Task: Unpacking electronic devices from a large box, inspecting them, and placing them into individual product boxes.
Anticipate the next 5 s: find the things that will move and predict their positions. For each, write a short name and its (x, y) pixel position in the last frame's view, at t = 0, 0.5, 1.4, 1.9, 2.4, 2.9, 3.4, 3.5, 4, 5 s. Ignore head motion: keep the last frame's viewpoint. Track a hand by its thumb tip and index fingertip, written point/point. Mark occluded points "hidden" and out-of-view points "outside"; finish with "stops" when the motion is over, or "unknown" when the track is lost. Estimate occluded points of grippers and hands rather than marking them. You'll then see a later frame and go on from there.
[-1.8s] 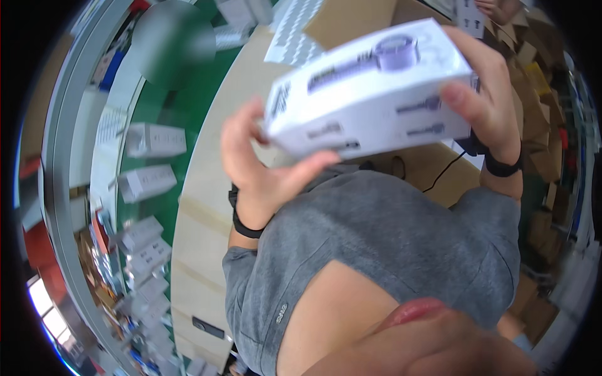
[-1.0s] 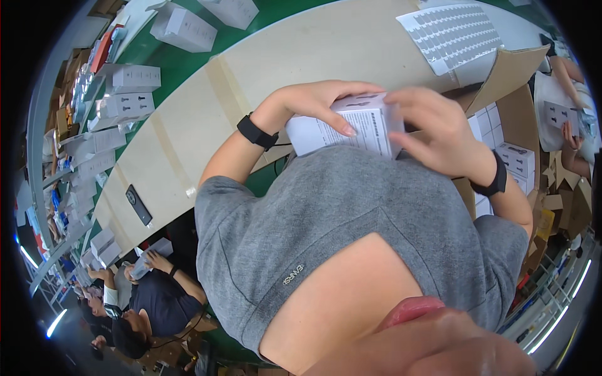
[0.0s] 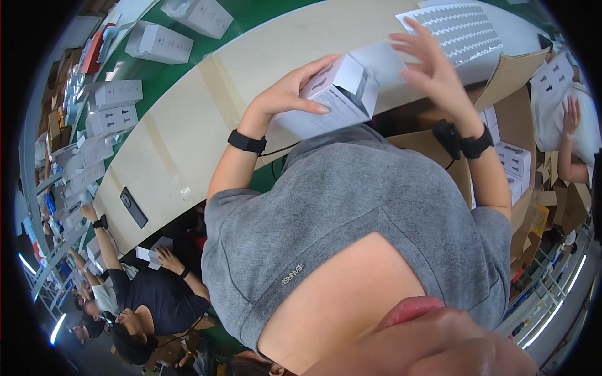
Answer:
white product box: (331, 99) (329, 58) (351, 48) (369, 45) (367, 48) (347, 45) (319, 60) (319, 54) (284, 3) (186, 17)
left hand: (330, 111)/(343, 59) (317, 50)/(308, 52) (352, 61)/(349, 44) (369, 71)/(358, 67) (362, 61)/(367, 45) (346, 56)/(337, 37) (308, 60)/(307, 36) (323, 52)/(313, 30) (263, 2)/outside (372, 72)/(368, 66)
right hand: (398, 75)/(400, 30) (363, 20)/(366, 11) (368, 65)/(354, 55) (391, 47)/(387, 44) (392, 56)/(390, 53) (392, 51)/(390, 47) (368, 65)/(370, 32) (358, 59)/(373, 1) (320, 12)/outside (490, 128)/(489, 119)

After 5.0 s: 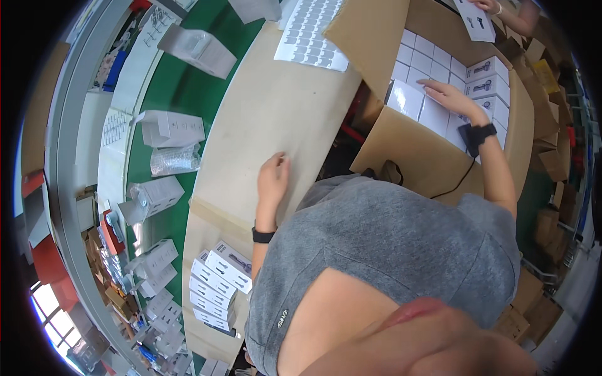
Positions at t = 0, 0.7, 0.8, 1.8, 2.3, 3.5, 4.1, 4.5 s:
white product box: (461, 132) (444, 96) (444, 89) (284, 210) (288, 196) (263, 179) (257, 179) (258, 185)
left hand: (290, 163)/(286, 157) (319, 148)/(309, 124) (319, 148)/(306, 122) (297, 200)/(290, 148) (288, 203)/(286, 155) (259, 170)/(252, 163) (273, 179)/(260, 167) (277, 176)/(257, 166)
right hand: (427, 94)/(421, 82) (440, 102)/(450, 74) (449, 97)/(462, 70) (305, 200)/(285, 174) (318, 127)/(309, 122) (309, 169)/(307, 161) (283, 161)/(270, 158) (281, 162)/(263, 163)

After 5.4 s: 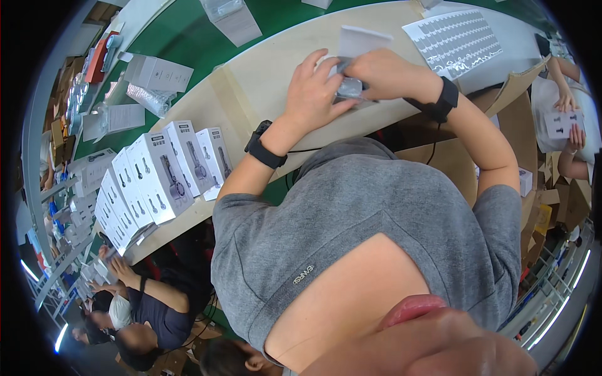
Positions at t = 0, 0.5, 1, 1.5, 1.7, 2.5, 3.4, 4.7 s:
white product box: (352, 80) (303, 74) (328, 54) outside outside stops
white product box: hidden hidden hidden hidden hidden (472, 175) (539, 176) (403, 83)
left hand: (349, 98)/(342, 76) (301, 98)/(290, 70) (326, 82)/(289, 44) (322, 84)/(323, 88) (365, 110)/(362, 110) (413, 167)/(409, 172) (522, 194)/(550, 170) (397, 107)/(395, 53)
right hand: (363, 88)/(360, 79) (303, 80)/(300, 70) (351, 82)/(356, 37) outside (337, 54)/(333, 38) (468, 180)/(479, 161) (547, 189)/(546, 169) (479, 66)/(480, 27)

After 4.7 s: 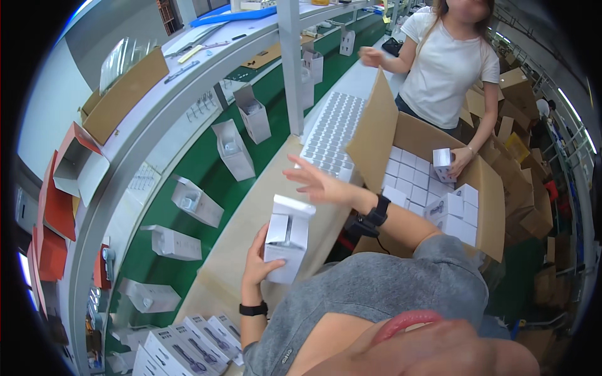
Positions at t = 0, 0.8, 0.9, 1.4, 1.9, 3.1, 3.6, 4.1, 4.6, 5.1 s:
white product box: (286, 243) (263, 238) (269, 234) (271, 235) (272, 235) (268, 227) (264, 241) (232, 133) (245, 147) (245, 147)
left hand: (288, 263)/(273, 224) (253, 239)/(255, 244) (254, 239)/(257, 244) (280, 241)/(271, 233) (284, 242)/(279, 241) (266, 243)/(256, 229) (262, 257)/(247, 242) (251, 240)/(242, 229) (279, 220)/(275, 213) (377, 221)/(378, 220)
right hand: (305, 201)/(291, 167) (288, 253)/(270, 246) (296, 243)/(278, 240) (293, 233)/(281, 233) (294, 223)/(288, 226) (288, 224)/(284, 222) (290, 254)/(266, 214) (237, 142)/(249, 119) (248, 198)/(243, 185) (406, 174)/(408, 165)

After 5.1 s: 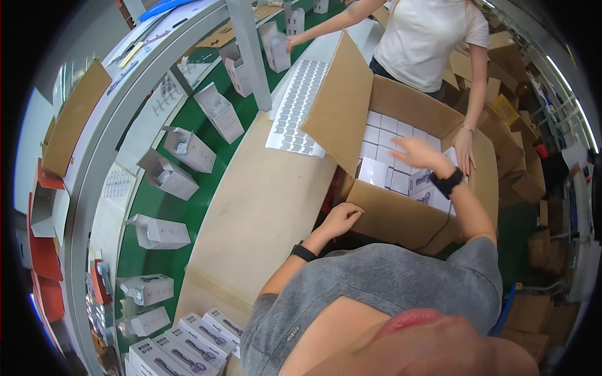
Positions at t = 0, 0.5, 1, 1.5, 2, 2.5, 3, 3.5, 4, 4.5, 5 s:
white product box: (373, 173) (370, 168) (413, 120) (411, 189) (346, 210) (267, 191) (272, 177) (272, 180) (274, 186) (275, 185) (241, 207)
left hand: (360, 215)/(362, 212) (360, 231)/(358, 222) (405, 176)/(392, 123) (400, 208)/(396, 160) (341, 236)/(334, 179) (269, 199)/(260, 199) (254, 184)/(251, 186) (273, 188)/(267, 186) (269, 189)/(266, 184) (281, 187)/(269, 180) (251, 227)/(230, 215)
right hand: (391, 155)/(393, 144) (367, 184)/(355, 160) (413, 132)/(408, 102) (430, 193)/(416, 159) (400, 143)/(383, 112) (263, 149)/(263, 150) (313, 180)/(302, 171) (290, 176)/(277, 172) (288, 174)/(277, 175) (280, 163)/(275, 162) (273, 220)/(242, 213)

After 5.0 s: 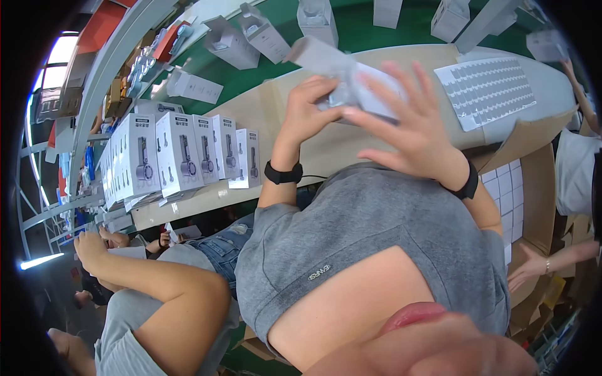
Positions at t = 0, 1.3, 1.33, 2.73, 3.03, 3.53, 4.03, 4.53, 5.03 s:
white product box: (357, 89) (345, 10) (351, 14) (309, 29) stops
white product box: hidden hidden hidden (503, 232) (507, 245) (486, 204) (443, 169) (461, 162) (413, 102)
left hand: (346, 110)/(340, 84) (339, 88)/(337, 74) (344, 89)/(342, 76) (459, 177)/(463, 170) (498, 200)/(502, 194) (476, 222)/(517, 180) (430, 173)/(452, 169) (435, 153)/(451, 157) (404, 107)/(410, 82)
right hand: (373, 129)/(358, 98) (339, 39)/(364, 12) (340, 43)/(364, 19) (492, 235)/(511, 224) (510, 239)/(520, 242) (526, 218)/(537, 191) (465, 206)/(472, 174) (507, 175)/(512, 160) (437, 79)/(432, 69)

